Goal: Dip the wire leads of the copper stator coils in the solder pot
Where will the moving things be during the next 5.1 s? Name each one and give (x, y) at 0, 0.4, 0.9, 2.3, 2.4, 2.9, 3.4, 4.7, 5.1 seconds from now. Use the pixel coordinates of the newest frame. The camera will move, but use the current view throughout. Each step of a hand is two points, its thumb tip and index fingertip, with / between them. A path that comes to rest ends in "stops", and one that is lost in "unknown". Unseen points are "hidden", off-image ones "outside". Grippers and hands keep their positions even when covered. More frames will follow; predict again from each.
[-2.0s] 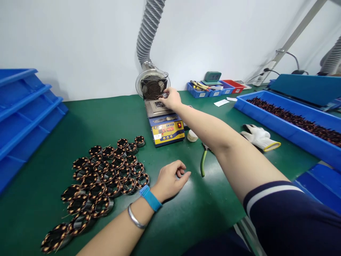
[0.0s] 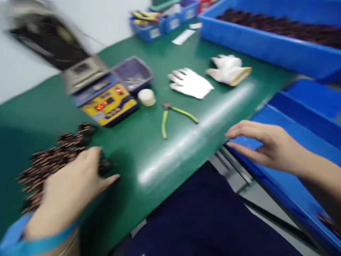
copper-wound stator coil: hidden (118, 153) (123, 149) (135, 144) (133, 142) (132, 141) (129, 132) (130, 139) (131, 138)
right hand: (233, 143)/(231, 141) (125, 142)/(125, 139) (132, 140)/(124, 138) (130, 145)/(127, 138) (129, 143)/(127, 138) (127, 145)/(125, 138) (125, 134)/(126, 130) (126, 144)/(124, 135) (127, 142)/(125, 133)

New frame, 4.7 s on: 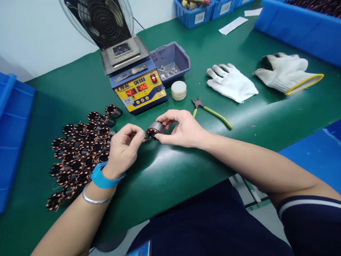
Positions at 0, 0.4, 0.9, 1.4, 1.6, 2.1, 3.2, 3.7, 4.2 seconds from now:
copper-wound stator coil: (156, 130) (158, 129) (157, 107) (92, 9) (91, 23) (90, 15) (125, 9) (126, 27) (129, 32)
left hand: (140, 129)/(141, 136) (136, 134)/(140, 137) (153, 136)/(151, 134) (156, 141)/(155, 141) stops
right hand: (157, 137)/(155, 126) (158, 134)/(157, 124) (157, 110)/(157, 100) (104, 21)/(97, 1) (75, 18)/(91, 13) (88, 19)/(98, 7) (126, 16)/(128, 10) (126, 40)/(131, 32) (128, 46)/(136, 38)

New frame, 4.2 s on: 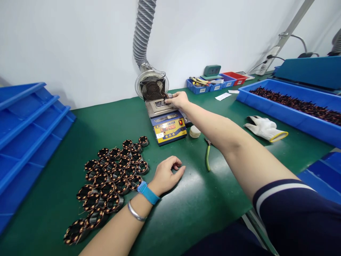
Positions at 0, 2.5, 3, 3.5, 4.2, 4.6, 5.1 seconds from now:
copper-wound stator coil: (168, 97) outside hidden hidden hidden hidden hidden
copper-wound stator coil: (142, 167) hidden hidden (168, 160) (172, 168) stops
right hand: (165, 102)/(171, 99) outside outside (194, 160)/(190, 156) (190, 169)/(180, 161) (186, 170)/(180, 166) (183, 158)/(186, 159)

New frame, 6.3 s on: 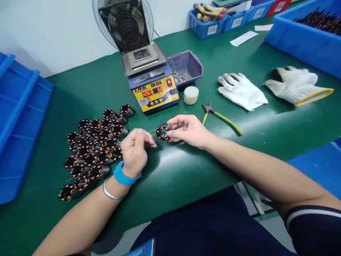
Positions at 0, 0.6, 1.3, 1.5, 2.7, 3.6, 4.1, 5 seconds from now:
copper-wound stator coil: (164, 132) (161, 129) (167, 125) (166, 130) hidden (128, 17) (134, 5) (147, 38)
left hand: (143, 129)/(148, 143) (147, 129)/(148, 123) (136, 123)/(140, 129) (156, 136)/(156, 147) (167, 144)/(166, 147) stops

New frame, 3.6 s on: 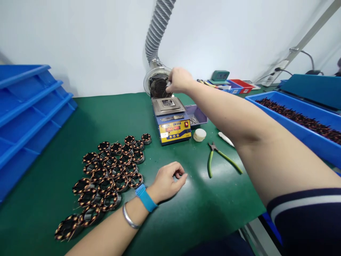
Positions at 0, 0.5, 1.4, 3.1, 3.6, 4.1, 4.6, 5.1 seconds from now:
copper-wound stator coil: (169, 85) (181, 86) (175, 95) (331, 214) outside hidden hidden hidden
copper-wound stator coil: (137, 156) (137, 156) (137, 156) hidden hidden (160, 165) (164, 164) (167, 166)
right hand: (170, 91)/(170, 84) (182, 84)/(185, 83) (170, 100)/(173, 95) (328, 214)/(320, 208) outside (259, 195)/(250, 185) (177, 179)/(173, 161) (175, 176)/(176, 159)

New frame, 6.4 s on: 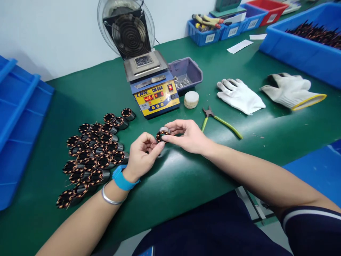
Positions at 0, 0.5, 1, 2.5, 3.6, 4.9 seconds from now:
copper-wound stator coil: (163, 135) (160, 136) (161, 130) (165, 108) (132, 38) (140, 37)
left hand: (163, 144)/(154, 148) (148, 134)/(150, 148) (165, 144)/(164, 133) (160, 158)/(163, 165) (170, 153)/(168, 150) (169, 153)/(167, 151)
right hand: (160, 139)/(163, 129) (157, 138)/(163, 130) (160, 132)/(161, 124) (161, 113)/(166, 100) (136, 41)/(132, 38) (142, 47)/(139, 32)

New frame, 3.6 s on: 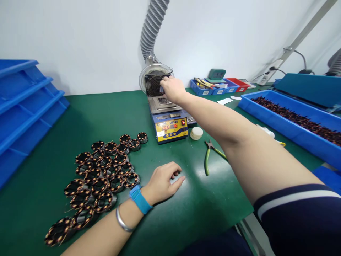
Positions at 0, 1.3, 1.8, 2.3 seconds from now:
copper-wound stator coil: (163, 88) (167, 88) (180, 81) hidden
right hand: (165, 90)/(162, 88) (167, 93)/(167, 86) (178, 80)/(182, 83) unknown

